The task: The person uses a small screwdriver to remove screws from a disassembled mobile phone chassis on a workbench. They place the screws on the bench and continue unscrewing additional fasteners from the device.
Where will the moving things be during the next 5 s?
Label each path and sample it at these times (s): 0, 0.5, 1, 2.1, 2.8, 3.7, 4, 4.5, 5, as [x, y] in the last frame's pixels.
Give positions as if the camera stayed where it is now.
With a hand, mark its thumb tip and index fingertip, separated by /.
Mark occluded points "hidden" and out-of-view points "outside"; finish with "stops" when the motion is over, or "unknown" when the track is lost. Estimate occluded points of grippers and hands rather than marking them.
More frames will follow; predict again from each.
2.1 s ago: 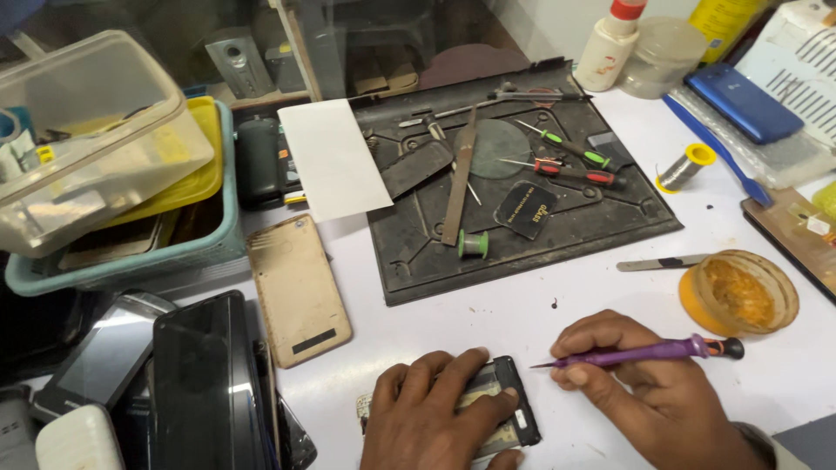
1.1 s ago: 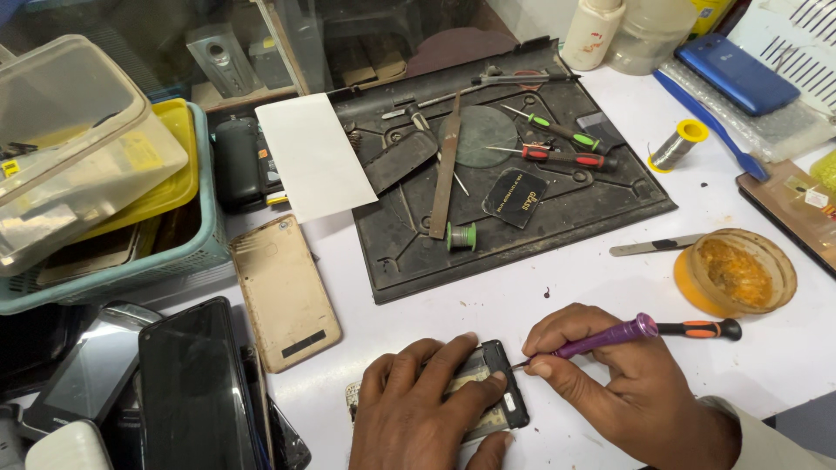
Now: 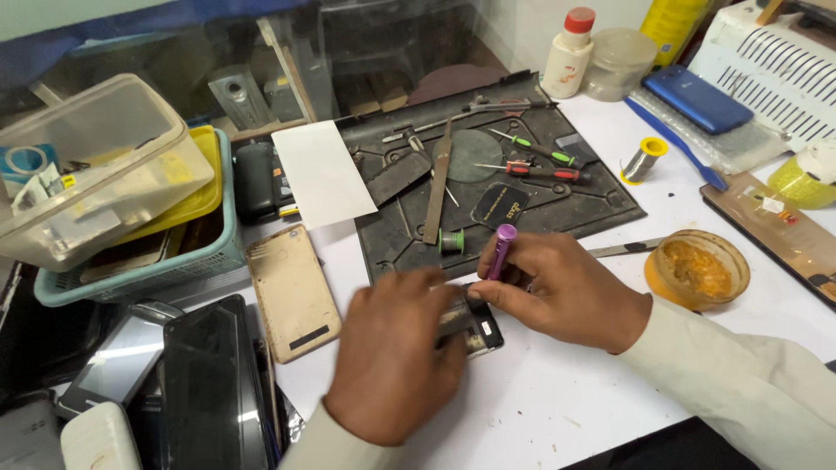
purple precision screwdriver: [499, 258] [484, 261] [493, 250] [464, 282] [461, 284] [457, 282] [456, 281] [461, 210] [508, 178]
disassembled phone chassis: [457, 330] [425, 337] [425, 337] [438, 323] [441, 318] [441, 320] [445, 320] [440, 301] [440, 301]
left hand: [460, 337]/[461, 290] [466, 252]/[451, 219] [494, 276]/[483, 264] [447, 313]/[429, 281] [449, 316]/[419, 300] [450, 314]/[418, 306] [450, 311]/[417, 312] [381, 209]/[369, 208] [354, 235]/[354, 228]
right hand: [479, 295]/[487, 282] [465, 298]/[474, 285] [515, 260]/[489, 210] [469, 270]/[492, 255] [488, 270]/[486, 270] [478, 277]/[481, 274] [473, 277]/[487, 265] [461, 224]/[458, 215] [495, 190]/[492, 185]

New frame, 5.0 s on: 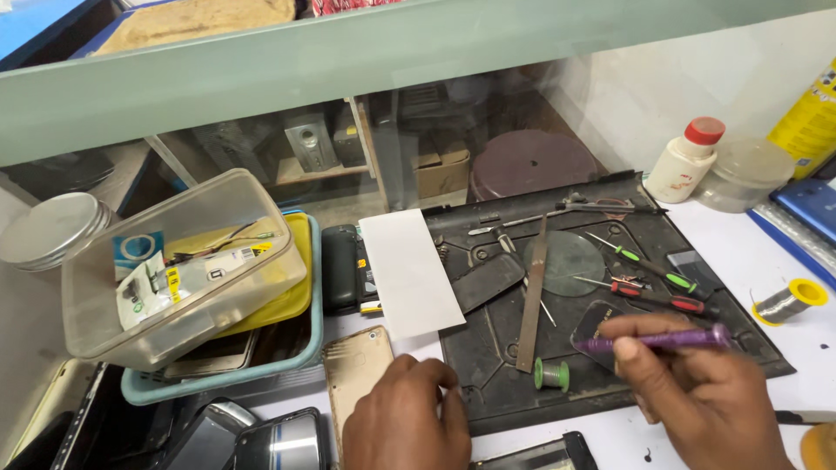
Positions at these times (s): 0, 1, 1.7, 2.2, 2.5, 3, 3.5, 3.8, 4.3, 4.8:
purple precision screwdriver: [647, 341] [646, 374] [666, 397] [666, 399] [670, 401] [659, 392] [646, 373] [663, 391] [630, 427] [655, 459]
left hand: [450, 401]/[448, 385] [497, 384]/[483, 384] [510, 391]/[508, 357] [525, 399]/[512, 370] [525, 405]/[513, 373] [530, 414]/[505, 384] [525, 413]/[504, 384] [535, 416]/[510, 389] [561, 434]/[530, 402] [550, 460]/[539, 418]
right hand: [629, 356]/[620, 341] [616, 386]/[611, 374] [667, 402]/[641, 381] [666, 402]/[637, 392] [669, 405]/[640, 394] [643, 397]/[626, 399] [656, 363]/[628, 378] [652, 372]/[629, 390] [580, 454]/[576, 443] outside/[625, 468]

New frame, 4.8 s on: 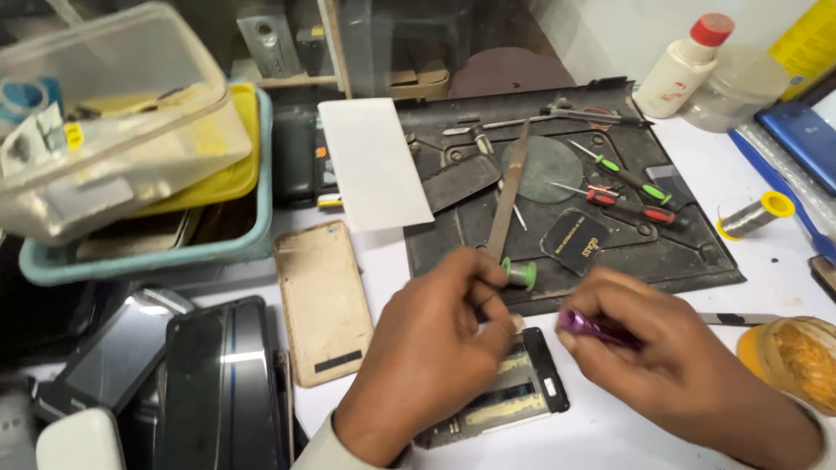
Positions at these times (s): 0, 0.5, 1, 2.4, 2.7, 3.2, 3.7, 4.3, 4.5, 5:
purple precision screwdriver: [597, 330] [594, 408] [583, 414] [647, 402] [643, 405] [637, 401] [568, 415] hidden hidden hidden
disassembled phone chassis: [490, 396] [503, 393] [505, 392] [517, 382] [517, 383] [518, 385] [520, 385] [521, 384] [519, 369] [518, 368]
left hand: [500, 326]/[494, 292] [491, 426]/[496, 343] [480, 410]/[491, 351] [532, 410]/[497, 336] [534, 408]/[497, 334] [533, 411]/[498, 334] [530, 414]/[497, 345] [527, 414]/[495, 344] [524, 396]/[493, 341] [518, 391]/[492, 348]
right hand: [571, 353]/[568, 339] [590, 429]/[576, 402] [584, 431]/[569, 406] [643, 419]/[642, 389] [632, 421]/[627, 395] [618, 414]/[635, 373] [595, 447]/[646, 411] [591, 450]/[607, 415] [625, 438]/[578, 404] [614, 435]/[587, 405]

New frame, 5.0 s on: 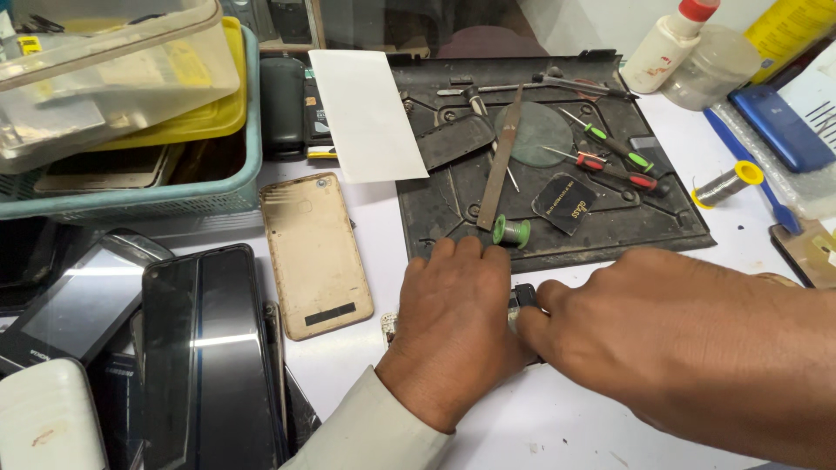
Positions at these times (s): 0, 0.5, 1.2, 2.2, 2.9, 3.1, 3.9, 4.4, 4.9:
purple precision screwdriver: hidden hidden hidden [575, 282] [430, 245] [426, 247] [510, 272] [617, 298] [611, 313]
disassembled phone chassis: [519, 308] [520, 314] [518, 307] [475, 340] stops
left hand: [521, 327]/[496, 288] [528, 333]/[498, 285] [519, 325]/[496, 286] [407, 165]/[395, 154] [298, 138]/[308, 141] [307, 141]/[314, 145] [334, 142]/[345, 149] [360, 150]/[366, 158] [369, 152]/[372, 160]
right hand: [616, 356]/[590, 332] [619, 374]/[607, 348] [582, 364]/[580, 332] [582, 303]/[595, 285] [442, 257]/[428, 240] [435, 260]/[423, 239] [505, 286]/[515, 272] [609, 313]/[585, 288] [603, 326]/[594, 309]

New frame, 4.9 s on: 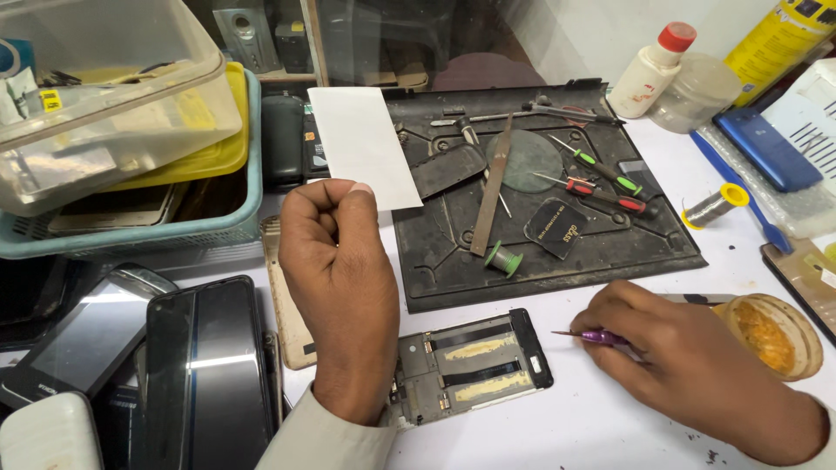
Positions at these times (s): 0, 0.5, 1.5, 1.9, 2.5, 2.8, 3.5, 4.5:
purple precision screwdriver: [605, 338] [615, 351] [593, 382] [601, 372] [612, 376] [590, 388] [602, 372] [606, 359]
disassembled phone chassis: [470, 367] [470, 367] [501, 360] stops
left hand: [358, 190]/[362, 197] [471, 231]/[466, 236] [464, 366]/[469, 325] [467, 366]/[472, 323] [468, 368]/[472, 325] [467, 367]/[471, 324] [471, 367]/[478, 319] [470, 368]/[477, 319]
right hand: [597, 351]/[587, 334] [583, 365]/[587, 361] [570, 392]/[566, 379] [574, 385]/[576, 377] [581, 382]/[581, 377] [581, 395]/[575, 374] [570, 388]/[575, 376] [569, 380]/[577, 375]

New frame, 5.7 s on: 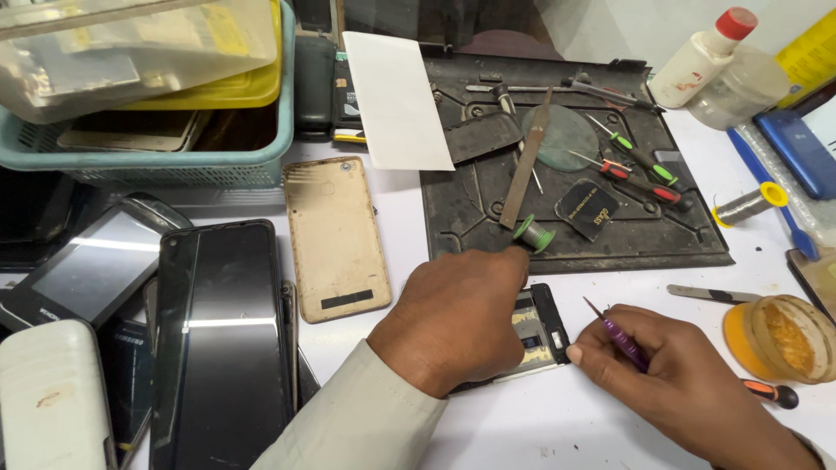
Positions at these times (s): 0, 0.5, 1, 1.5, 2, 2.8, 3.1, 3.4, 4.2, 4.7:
purple precision screwdriver: [623, 339] [621, 338] [623, 340] [620, 340] [629, 307] [673, 326] [655, 330] [652, 329] hidden hidden
disassembled phone chassis: [521, 336] [521, 335] [522, 336] [521, 337] [532, 330] [540, 330] [538, 331] [538, 331] [537, 333] [533, 326]
left hand: [491, 337]/[501, 289] [489, 337]/[499, 297] [490, 337]/[500, 294] [491, 339]/[499, 295] [540, 328]/[516, 277] [550, 343]/[561, 302] [547, 345]/[556, 303] [550, 347]/[555, 305] [547, 345]/[553, 297] [543, 345]/[546, 291]
right hand: [581, 360]/[589, 361] [579, 360]/[595, 358] [586, 359]/[594, 358] [582, 364]/[593, 359] [657, 340]/[648, 312] [668, 342]/[681, 283] [651, 353]/[651, 297] [652, 354]/[648, 301] [618, 370]/[651, 345] [692, 402]/[677, 377]

